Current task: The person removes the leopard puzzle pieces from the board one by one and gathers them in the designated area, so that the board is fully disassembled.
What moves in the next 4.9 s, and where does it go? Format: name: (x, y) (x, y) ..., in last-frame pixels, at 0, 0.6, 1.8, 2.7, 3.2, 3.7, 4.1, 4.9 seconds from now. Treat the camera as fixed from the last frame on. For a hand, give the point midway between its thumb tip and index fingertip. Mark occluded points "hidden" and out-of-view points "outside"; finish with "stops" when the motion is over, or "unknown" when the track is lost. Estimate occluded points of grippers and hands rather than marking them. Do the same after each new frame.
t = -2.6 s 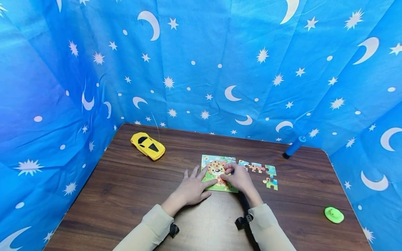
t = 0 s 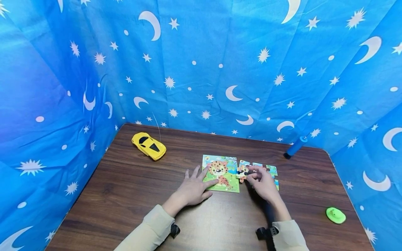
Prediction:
leopard face puzzle piece: (242, 174) (257, 179) stops
right hand: (250, 172) (265, 177) (260, 176) (219, 170) (215, 168) (214, 170) (214, 169) (216, 167)

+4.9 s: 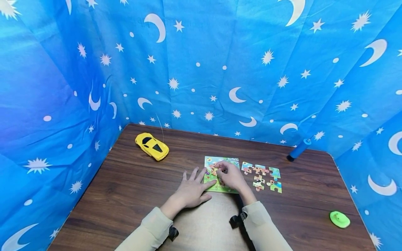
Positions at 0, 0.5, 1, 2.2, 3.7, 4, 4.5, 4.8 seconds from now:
leopard cheek edge puzzle piece: (213, 172) (214, 172) (225, 172) (248, 176) stops
right hand: (219, 169) (219, 167) (232, 168) (254, 176) (236, 184) stops

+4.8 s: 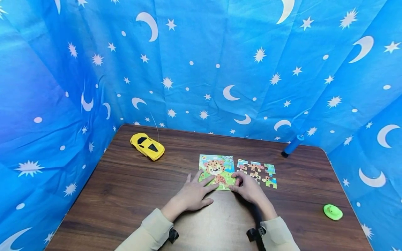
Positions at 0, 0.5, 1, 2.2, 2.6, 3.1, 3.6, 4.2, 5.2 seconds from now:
leopard tail corner puzzle piece: (229, 184) (229, 182) (231, 181) (274, 195) (271, 196) stops
right hand: (233, 182) (233, 181) (238, 179) (280, 193) (280, 193) (269, 187) (239, 183) (225, 185) (225, 185)

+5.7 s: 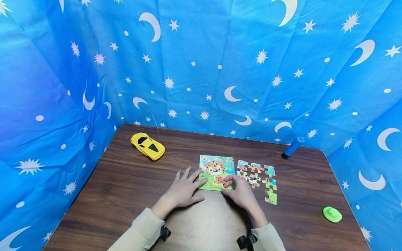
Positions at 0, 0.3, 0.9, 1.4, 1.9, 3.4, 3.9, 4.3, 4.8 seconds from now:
leopard body puzzle piece: (217, 182) (217, 182) (218, 181) (222, 182) (239, 184) (255, 192) stops
right hand: (225, 185) (225, 183) (225, 182) (230, 183) (246, 184) (263, 193) (259, 188) (239, 183) (215, 180)

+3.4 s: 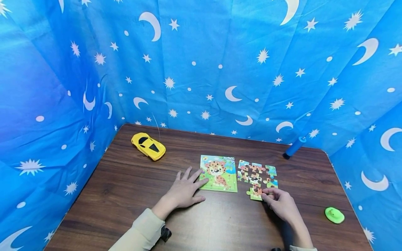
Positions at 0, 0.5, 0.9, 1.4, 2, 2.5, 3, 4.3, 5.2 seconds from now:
green grass corner puzzle piece: (206, 184) (206, 184) (206, 184) (206, 184) (205, 182) (205, 181) (207, 180) (241, 183) (242, 190)
right hand: (264, 193) (260, 188) (240, 184) (216, 181) (213, 180) (213, 181) (215, 178) (248, 180) (249, 187)

